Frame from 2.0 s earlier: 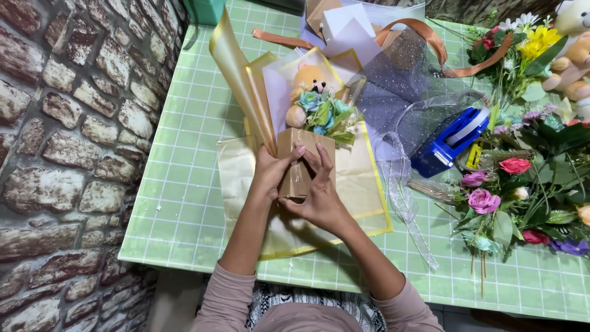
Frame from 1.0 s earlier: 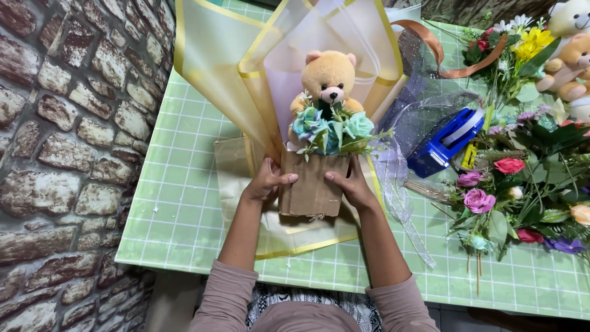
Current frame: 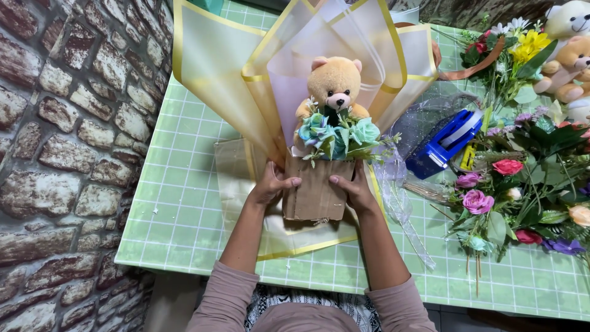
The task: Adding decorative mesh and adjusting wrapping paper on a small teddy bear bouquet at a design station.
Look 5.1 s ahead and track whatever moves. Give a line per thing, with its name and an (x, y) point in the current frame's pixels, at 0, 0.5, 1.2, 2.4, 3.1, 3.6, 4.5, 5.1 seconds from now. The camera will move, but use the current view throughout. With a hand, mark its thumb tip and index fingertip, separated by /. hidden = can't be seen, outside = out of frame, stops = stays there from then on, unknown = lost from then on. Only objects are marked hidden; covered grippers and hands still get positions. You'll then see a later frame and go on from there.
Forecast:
teddy bear bouquet with gold wrapping and cardboard base: (321, 129) (320, 129) (319, 130) (315, 133) (317, 132) (325, 126) (299, 130) (298, 124)
left hand: (306, 182)/(303, 153) (289, 168)/(276, 132) (294, 168)/(284, 135) (253, 140)/(283, 127) (307, 185)/(290, 146) (313, 194)/(278, 146) (273, 164)/(310, 153) (267, 170)/(288, 148)
right hand: (331, 175)/(348, 147) (330, 176)/(346, 150) (330, 180)/(345, 152) (331, 181)/(345, 149) (329, 181)/(345, 149) (333, 174)/(349, 147) (404, 165)/(429, 162) (308, 176)/(297, 149)

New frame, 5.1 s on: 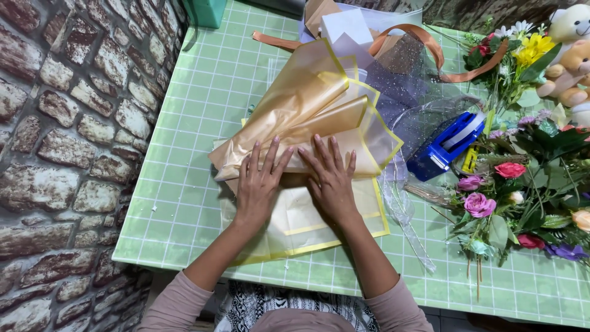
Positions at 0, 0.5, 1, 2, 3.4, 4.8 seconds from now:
teddy bear bouquet with gold wrapping and cardboard base: (300, 124) (295, 119) (294, 117) (305, 104) (302, 114) (298, 111)
left hand: (268, 170)/(290, 148) (257, 162)/(287, 136) (301, 176)/(295, 141) (287, 144)/(294, 125) (315, 182)/(321, 143) (311, 179)/(316, 144)
right hand: (309, 177)/(299, 150) (307, 170)/(302, 147) (313, 168)/(315, 142) (287, 141)/(306, 133) (324, 150)/(325, 141) (452, 156)/(448, 152)

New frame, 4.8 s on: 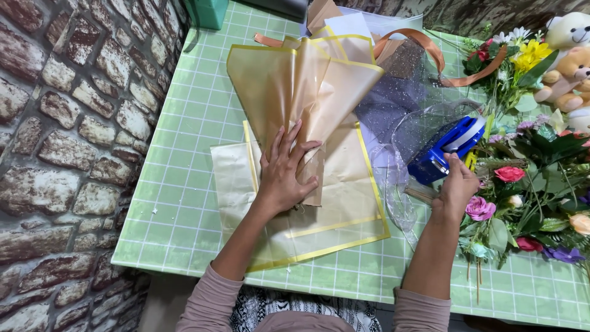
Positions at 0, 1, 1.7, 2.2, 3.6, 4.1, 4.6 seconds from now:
left hand: (315, 181)/(320, 145) (313, 182)/(318, 145) (316, 181)/(313, 147) (314, 182)/(315, 138) (313, 182)/(315, 142) (328, 193)/(326, 151) (323, 191)/(316, 158)
right hand: (453, 159)/(449, 155) (412, 175)/(405, 178) (326, 144)/(329, 156) (315, 147)/(328, 161) (333, 161)/(346, 168) (454, 161)/(448, 168) (450, 156)/(443, 161)

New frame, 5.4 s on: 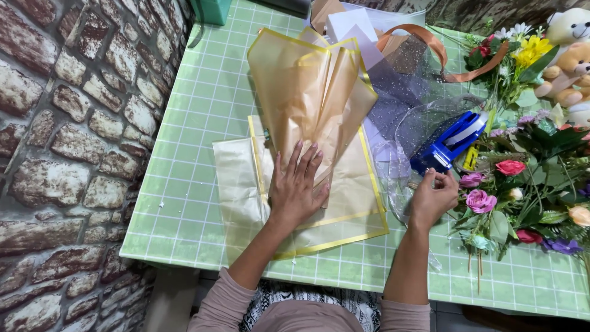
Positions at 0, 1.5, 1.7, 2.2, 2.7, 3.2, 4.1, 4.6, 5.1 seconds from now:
teddy bear bouquet with gold wrapping and cardboard base: (309, 111) (307, 113) (307, 114) (308, 116) (307, 117) (309, 115) (319, 111) (320, 106) (322, 103)
left hand: (328, 186)/(322, 156) (329, 184)/(320, 158) (330, 184)/(321, 159) (329, 184)/(320, 160) (329, 187)/(318, 164) (310, 164)/(300, 144) (305, 142)/(273, 121) (308, 144)/(275, 118) (305, 143)/(286, 115)
right hand: (430, 172)/(432, 175) (309, 146)/(314, 144) (313, 148)/(306, 119) (310, 146)/(304, 148) (316, 147)/(301, 133) (344, 141)/(351, 126) (327, 166)/(362, 136) (334, 162)/(367, 135) (332, 169)/(366, 130)

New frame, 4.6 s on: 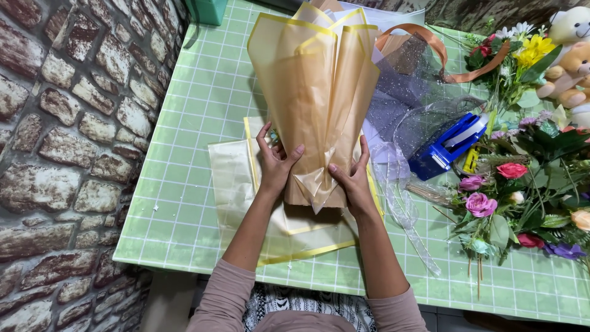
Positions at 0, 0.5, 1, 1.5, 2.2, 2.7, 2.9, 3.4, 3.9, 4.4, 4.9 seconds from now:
teddy bear bouquet with gold wrapping and cardboard base: (315, 109) (316, 106) (309, 107) (316, 99) (328, 117) (323, 125) (324, 125) (322, 122) (323, 123) (318, 126) (334, 114)
left hand: (303, 148)/(270, 122) (300, 147)/(280, 119) (304, 150)/(296, 123) (285, 157)/(291, 125) (308, 172)/(306, 159) (278, 134)/(298, 129) (270, 135)/(289, 124) (306, 154)/(294, 127) (302, 156)/(293, 127) (221, 143)/(230, 105) (313, 178)/(304, 142)
right hand: (329, 166)/(364, 137) (327, 174)/(363, 133) (312, 194)/(328, 150) (300, 197)/(329, 139) (349, 162)/(357, 137) (336, 176)/(351, 151) (337, 171)/(351, 146) (336, 174)/(349, 144) (334, 175)/(347, 147) (331, 175)/(345, 150) (343, 161)/(357, 140)

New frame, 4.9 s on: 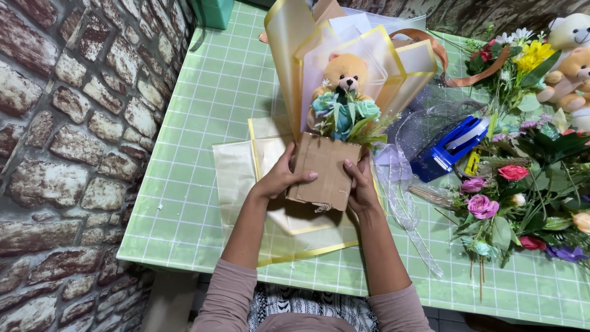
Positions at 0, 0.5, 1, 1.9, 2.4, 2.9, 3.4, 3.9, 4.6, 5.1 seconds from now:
teddy bear bouquet with gold wrapping and cardboard base: (336, 115) (257, 90) (207, 91) stops
translucent cream wrapping sheet with gold border: (306, 205) (306, 205) (306, 205) (311, 187) (310, 189) (316, 199) (330, 203) (338, 194) (340, 193) (336, 197)
left hand: (315, 178)/(306, 143) (249, 149)/(225, 128) (188, 139)/(150, 134) (308, 167)/(294, 141) (286, 149)/(279, 149) (304, 155)/(298, 147) (290, 155)/(279, 151) (290, 149)/(284, 133) (320, 165)/(311, 143) (319, 167)/(311, 143)
right hand: (345, 161)/(358, 141) (358, 155)/(371, 136) (360, 162)/(372, 143) (357, 164)/(365, 163) (365, 162)/(367, 162) (361, 159)/(367, 159) (377, 158)/(381, 159) (384, 163)/(388, 164) (350, 158)/(359, 141) (377, 145)/(389, 130)

